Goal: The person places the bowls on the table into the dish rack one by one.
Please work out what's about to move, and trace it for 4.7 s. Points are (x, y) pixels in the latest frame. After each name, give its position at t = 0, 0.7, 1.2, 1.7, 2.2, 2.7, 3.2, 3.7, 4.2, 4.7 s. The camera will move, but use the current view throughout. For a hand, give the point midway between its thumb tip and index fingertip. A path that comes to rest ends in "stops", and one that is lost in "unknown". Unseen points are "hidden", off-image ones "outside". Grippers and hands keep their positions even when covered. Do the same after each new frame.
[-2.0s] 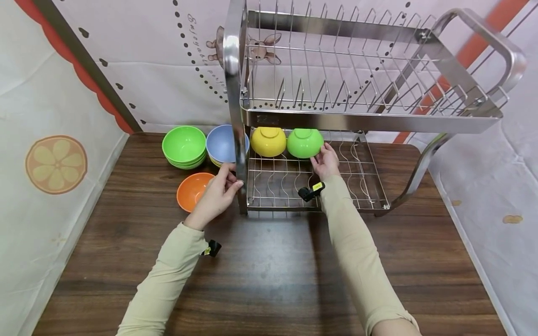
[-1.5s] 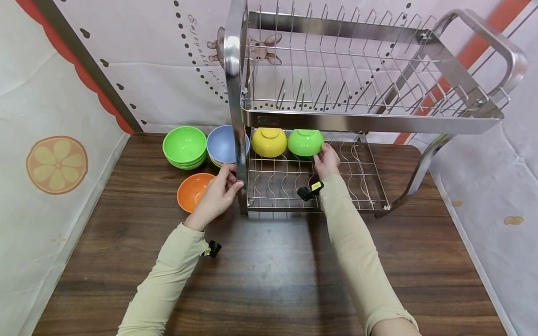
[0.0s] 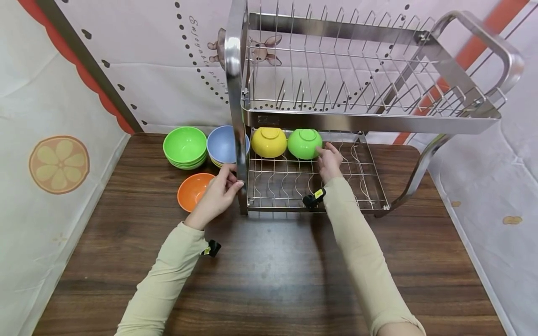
left hand: (236, 177) (236, 177) (236, 177) (236, 177) (236, 177) (235, 177) (235, 176) (233, 172) (198, 167) (177, 176)
right hand: (319, 145) (340, 155) (383, 167) (434, 175) (419, 177) (413, 179) stops

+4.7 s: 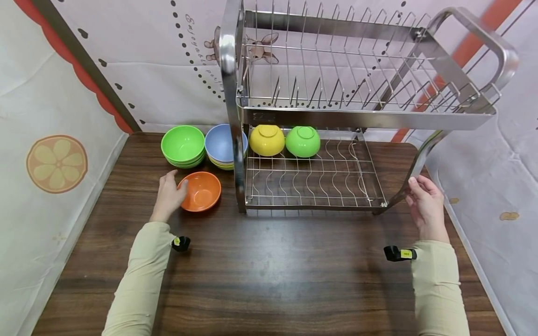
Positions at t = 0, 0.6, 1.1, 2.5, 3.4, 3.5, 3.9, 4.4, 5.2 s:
orange bowl: (200, 191) (199, 192) (199, 192) (215, 221) (245, 228) (247, 228) (259, 227) (266, 227) (274, 225)
left hand: (175, 175) (176, 182) (176, 183) (196, 206) (225, 211) (228, 211) (239, 210) (246, 209) (253, 208)
right hand: (410, 178) (410, 178) (410, 178) (410, 178) (410, 178) (410, 178) (409, 178) (409, 178) (390, 181)

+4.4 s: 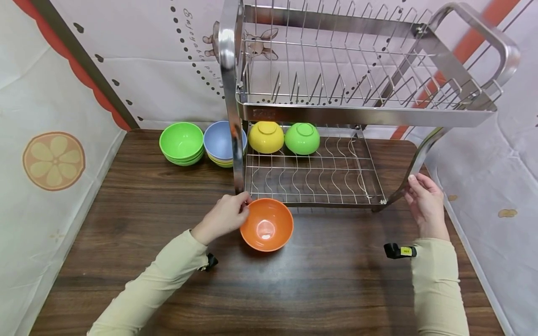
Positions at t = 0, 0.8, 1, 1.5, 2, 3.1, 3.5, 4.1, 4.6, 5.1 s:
orange bowl: (266, 225) (274, 224) (276, 223) (280, 223) (281, 223) (286, 216) (299, 202) (327, 169) (340, 148) (346, 143)
left hand: (245, 207) (253, 206) (255, 205) (259, 204) (260, 204) (266, 194) (249, 183) (231, 167) stops
right hand: (409, 176) (391, 178) (343, 193) (289, 242) (288, 248) (294, 243) (303, 228) (331, 187) (352, 156) (359, 143)

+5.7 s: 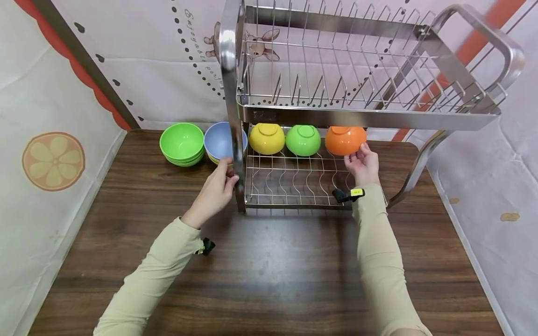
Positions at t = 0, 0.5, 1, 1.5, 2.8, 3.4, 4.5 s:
right hand: (360, 140) (356, 143) (355, 145) (352, 142) (348, 143) (366, 138) (422, 173)

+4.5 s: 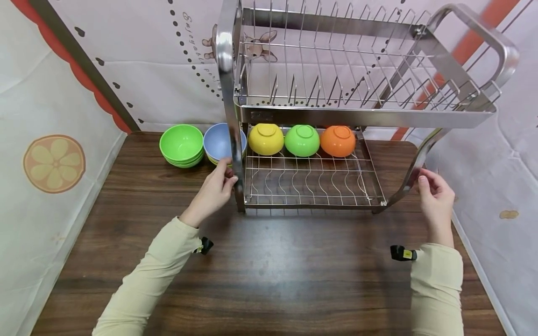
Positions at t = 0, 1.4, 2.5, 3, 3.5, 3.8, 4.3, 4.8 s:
left hand: (231, 170) (195, 142) (161, 137) (157, 142) (156, 142) (155, 140) (153, 136) (150, 131)

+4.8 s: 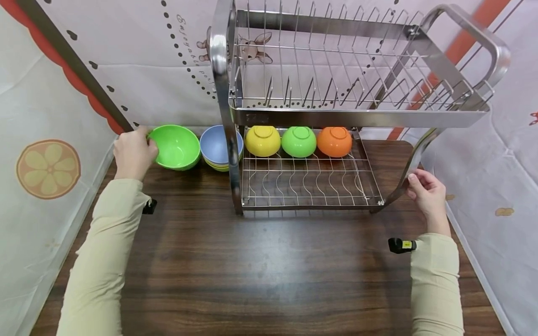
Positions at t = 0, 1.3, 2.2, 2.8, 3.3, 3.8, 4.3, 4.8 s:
green bowl: (174, 147) (206, 209) (240, 225) (256, 223) (262, 223) (268, 225) stops
left hand: (145, 134) (186, 189) (223, 202) (237, 203) (244, 202) (250, 204) stops
right hand: (408, 174) (408, 173) (408, 173) (408, 169) (334, 196) (276, 247) (276, 250) (276, 252)

